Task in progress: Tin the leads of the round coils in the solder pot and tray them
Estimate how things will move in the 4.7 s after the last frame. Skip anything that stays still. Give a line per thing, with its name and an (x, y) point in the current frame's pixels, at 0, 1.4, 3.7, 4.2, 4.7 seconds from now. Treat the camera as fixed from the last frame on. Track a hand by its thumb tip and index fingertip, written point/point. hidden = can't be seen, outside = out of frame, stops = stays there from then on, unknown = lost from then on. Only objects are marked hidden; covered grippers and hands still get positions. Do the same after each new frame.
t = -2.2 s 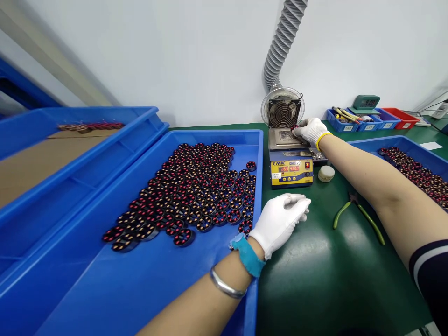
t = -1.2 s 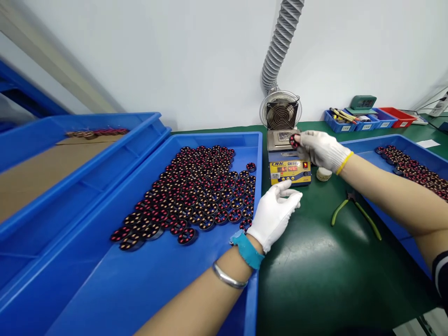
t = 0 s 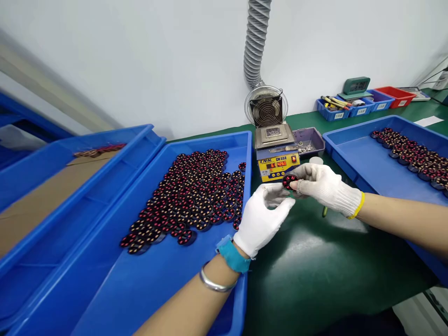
round black coil with red and copper windings: hidden hidden hidden (275, 187) (280, 196)
left hand: (294, 201)/(284, 188) (278, 191)/(277, 192) (209, 245)/(191, 257) (273, 178)/(272, 173) (288, 199)/(279, 185)
right hand: (289, 185)/(292, 179) (288, 180)/(296, 177) (293, 211)/(283, 197) (279, 205)/(278, 184) (290, 207)/(272, 181)

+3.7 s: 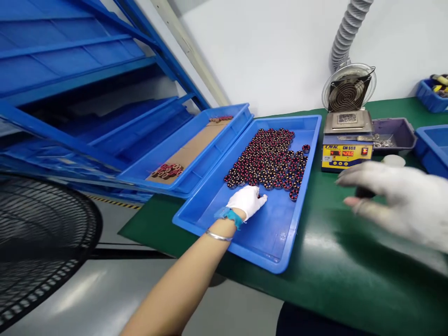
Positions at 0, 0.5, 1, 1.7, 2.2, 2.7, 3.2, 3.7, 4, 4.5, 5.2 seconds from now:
round black coil with red and copper windings: hidden (339, 169) (339, 180) (336, 179) (343, 178) (346, 176) (351, 178) (352, 169) (351, 171) (350, 133) (350, 100)
left hand: (269, 198)/(258, 200) (341, 160)/(338, 156) (349, 186)/(342, 169) (340, 183)/(336, 171) (339, 184)/(346, 166) (348, 179)/(332, 182) (343, 167)/(333, 180) (347, 172)/(339, 181) (346, 167)/(338, 180) (358, 201)/(343, 208) (358, 215)/(346, 214)
right hand: (354, 197)/(346, 181) (336, 188)/(340, 169) (347, 194)/(335, 164) (352, 189)/(342, 165) (347, 184)/(338, 169) (350, 184)/(343, 168) (347, 182)/(344, 167) (350, 174)/(349, 160) (349, 175)/(347, 160) unknown

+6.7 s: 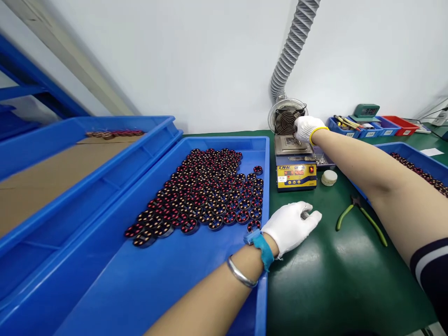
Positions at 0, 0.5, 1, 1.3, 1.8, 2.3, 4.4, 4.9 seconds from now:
round black coil with red and copper windings: (296, 127) (299, 126) (290, 161) (298, 180) (301, 163) (300, 133) hidden hidden
left hand: (323, 216)/(317, 214) (322, 216)/(316, 211) (302, 188)/(291, 177) (305, 192)/(303, 187) (306, 199)/(305, 196) (312, 204)/(311, 203) (316, 205)/(307, 203) (204, 228)/(200, 208)
right hand: (297, 135)/(298, 130) (298, 134)/(298, 128) (294, 160)/(289, 150) (299, 184)/(293, 178) (301, 164)/(299, 159) (299, 134)/(300, 131) unknown

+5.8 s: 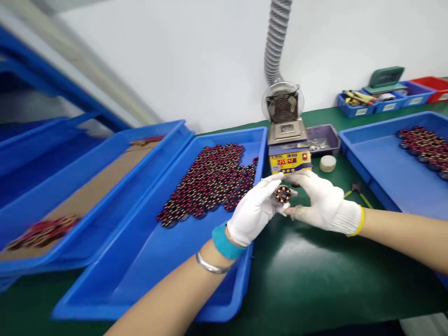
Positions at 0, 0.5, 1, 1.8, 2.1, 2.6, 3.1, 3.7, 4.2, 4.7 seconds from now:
round black coil with red and copper windings: (282, 195) (290, 197) (291, 198) (292, 200) (297, 189) (298, 182) (296, 183) (294, 186) stops
left hand: (277, 184)/(284, 176) (297, 200)/(293, 183) (293, 203)/(285, 179) (296, 205)/(299, 189) (305, 218)/(290, 217) (272, 180)/(275, 195) (265, 173)/(279, 195) (268, 177)/(274, 193) (296, 191)/(289, 204) (279, 181)/(282, 196)
right hand: (289, 208)/(285, 183) (296, 205)/(283, 186) (296, 204)/(286, 190) (302, 203)/(293, 192) (300, 192)/(295, 182) (299, 189)/(294, 177) (297, 188)/(295, 180) (296, 188)/(292, 182) (297, 185)/(291, 177) (295, 186)/(290, 173)

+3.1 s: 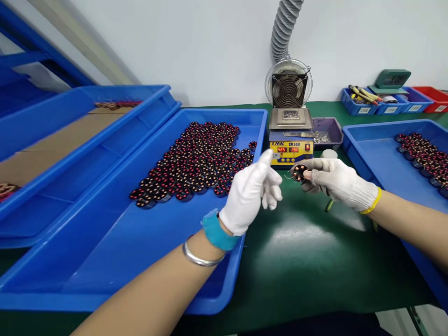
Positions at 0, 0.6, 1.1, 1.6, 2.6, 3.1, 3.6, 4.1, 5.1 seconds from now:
round black coil with red and copper windings: (300, 173) (297, 176) (298, 174) (296, 172) (296, 118) (295, 102) (296, 95) (272, 156) (301, 102)
left hand: (272, 157)/(281, 184) (275, 161)/(277, 181) (301, 180)/(291, 195) (286, 168)/(285, 185) (312, 209)/(303, 218) (313, 221)/(304, 223) (310, 204)/(307, 201) (279, 165)/(277, 160) (293, 172)/(292, 177)
right hand: (300, 178)/(297, 170) (299, 178)/(294, 172) (300, 175)/(294, 166) (299, 176)/(294, 162) unknown

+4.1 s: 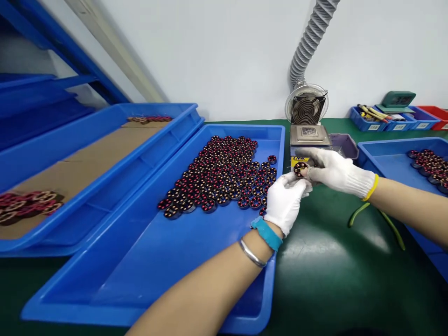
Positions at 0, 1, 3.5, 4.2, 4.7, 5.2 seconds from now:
round black coil with red and copper windings: (301, 169) (319, 120) hidden hidden hidden hidden
round black coil with red and copper windings: hidden hidden hidden (248, 205) (324, 196) (322, 197)
left hand: (309, 178)/(305, 173) (323, 185)/(319, 190) (222, 221)/(216, 209) (256, 198)/(250, 205) (331, 183)/(331, 189) (334, 200)/(324, 199)
right hand: (303, 171)/(297, 155) (318, 122)/(319, 121) unknown

